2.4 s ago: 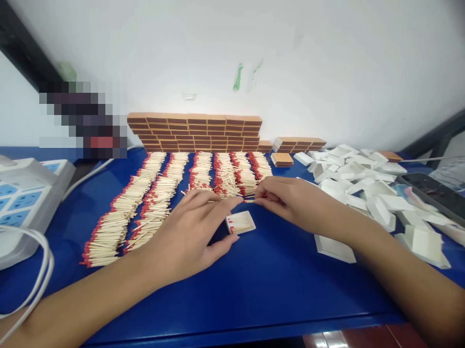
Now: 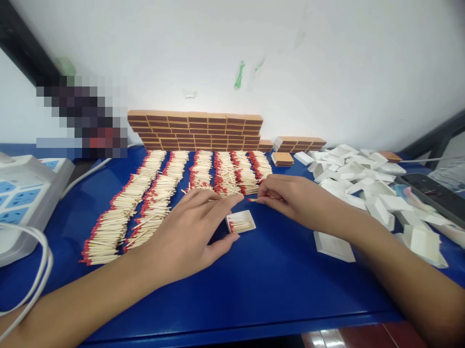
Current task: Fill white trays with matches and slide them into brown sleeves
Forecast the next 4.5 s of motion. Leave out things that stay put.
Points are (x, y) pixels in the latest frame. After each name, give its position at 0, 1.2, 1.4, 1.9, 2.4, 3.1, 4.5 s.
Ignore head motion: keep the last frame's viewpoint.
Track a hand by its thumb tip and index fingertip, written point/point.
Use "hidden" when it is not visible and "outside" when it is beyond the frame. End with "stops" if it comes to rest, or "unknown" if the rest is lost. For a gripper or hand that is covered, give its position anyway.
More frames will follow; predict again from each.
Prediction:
pinch of red-tipped matches: hidden hidden hidden (253, 200) (242, 222) hidden hidden
right hand: (259, 199)/(265, 203) (258, 194)/(257, 197) (259, 194)/(260, 199) (258, 199)/(260, 203) (251, 218)/(253, 222) (258, 194)/(259, 199) (257, 195)/(257, 200)

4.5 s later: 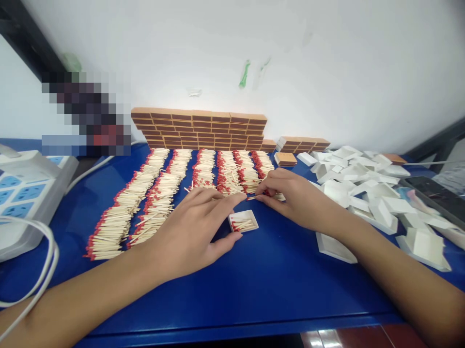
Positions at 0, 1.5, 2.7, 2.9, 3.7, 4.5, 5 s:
pinch of red-tipped matches: (255, 197) (260, 196) (242, 223) hidden hidden hidden hidden
right hand: (260, 195)/(260, 200) (266, 195)/(266, 199) (247, 222)/(246, 225) (254, 215)/(252, 218) (250, 224)/(249, 226) (246, 224)/(253, 227) (257, 199)/(260, 203)

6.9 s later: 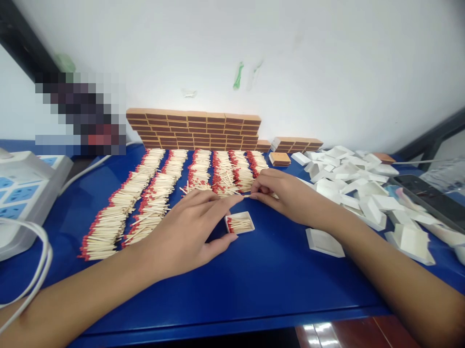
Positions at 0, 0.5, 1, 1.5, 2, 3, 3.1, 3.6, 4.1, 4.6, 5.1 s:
pinch of red-tipped matches: (248, 195) (237, 217) hidden hidden hidden hidden hidden hidden hidden hidden hidden
pinch of red-tipped matches: hidden hidden hidden hidden (247, 193) (249, 203) (249, 204) (249, 205) (250, 207) (250, 208) (239, 220)
right hand: (254, 193)/(257, 198) (245, 212)/(245, 215) (241, 213)/(244, 219) (254, 191)/(251, 194) (253, 191)/(253, 195) (251, 200)/(255, 204) (251, 200)/(256, 205) (254, 204)/(259, 207) (255, 204)/(258, 207) (255, 206)/(259, 210) (245, 214)/(247, 217)

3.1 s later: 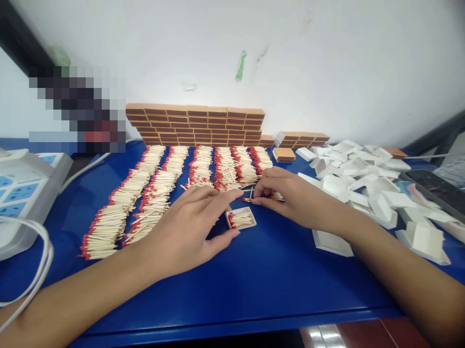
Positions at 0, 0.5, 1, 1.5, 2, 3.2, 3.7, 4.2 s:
pinch of red-tipped matches: (251, 201) (252, 203) (253, 204) (253, 206) (242, 218) hidden hidden hidden
right hand: (254, 198)/(259, 202) (257, 201)/(262, 205) (258, 202)/(262, 205) (258, 203)/(262, 207) (248, 212)/(250, 215) (252, 201)/(257, 205) (254, 196)/(259, 200) (252, 199)/(254, 201)

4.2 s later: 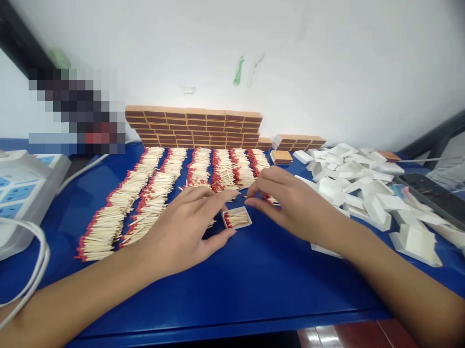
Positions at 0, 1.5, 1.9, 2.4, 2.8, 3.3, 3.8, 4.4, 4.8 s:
pinch of red-tipped matches: hidden (245, 196) (247, 199) (247, 199) (232, 214) hidden hidden hidden hidden
pinch of red-tipped matches: hidden hidden hidden hidden hidden (244, 192) (243, 195) (235, 207) (233, 213)
right hand: (248, 201)/(251, 203) (251, 193)/(252, 197) (251, 196)/(255, 201) (250, 196)/(255, 201) (238, 211)/(242, 213) (251, 193)/(253, 196) (250, 194)/(253, 196) (242, 205)/(243, 211) (241, 209)/(242, 215)

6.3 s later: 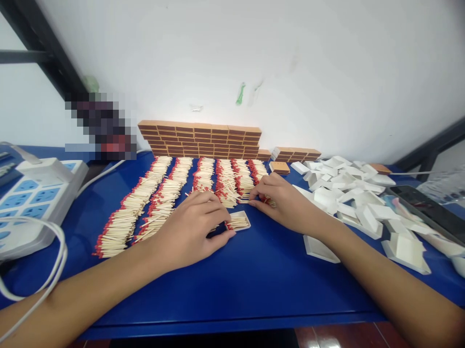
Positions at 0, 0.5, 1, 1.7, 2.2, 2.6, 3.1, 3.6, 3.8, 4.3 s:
pinch of red-tipped matches: (245, 201) (245, 203) (239, 217) hidden hidden hidden hidden hidden hidden hidden
pinch of red-tipped matches: hidden hidden hidden (244, 201) (247, 204) (247, 207) (236, 225) (239, 221) (236, 221) hidden
left hand: (235, 229)/(232, 224) (232, 229)/(234, 212) (233, 228)/(235, 207) (234, 230)/(228, 228) (235, 234)/(231, 227) (235, 235)/(224, 232) (232, 235)/(223, 229) (232, 233)/(228, 225) stops
right hand: (252, 200)/(253, 203) (253, 201)/(254, 207) (248, 213)/(251, 218) (252, 201)/(252, 204) (254, 202)/(257, 208) (255, 203)/(259, 210) (240, 226)/(237, 228) (245, 218)/(248, 223) (244, 220)/(246, 224) (247, 207)/(253, 211)

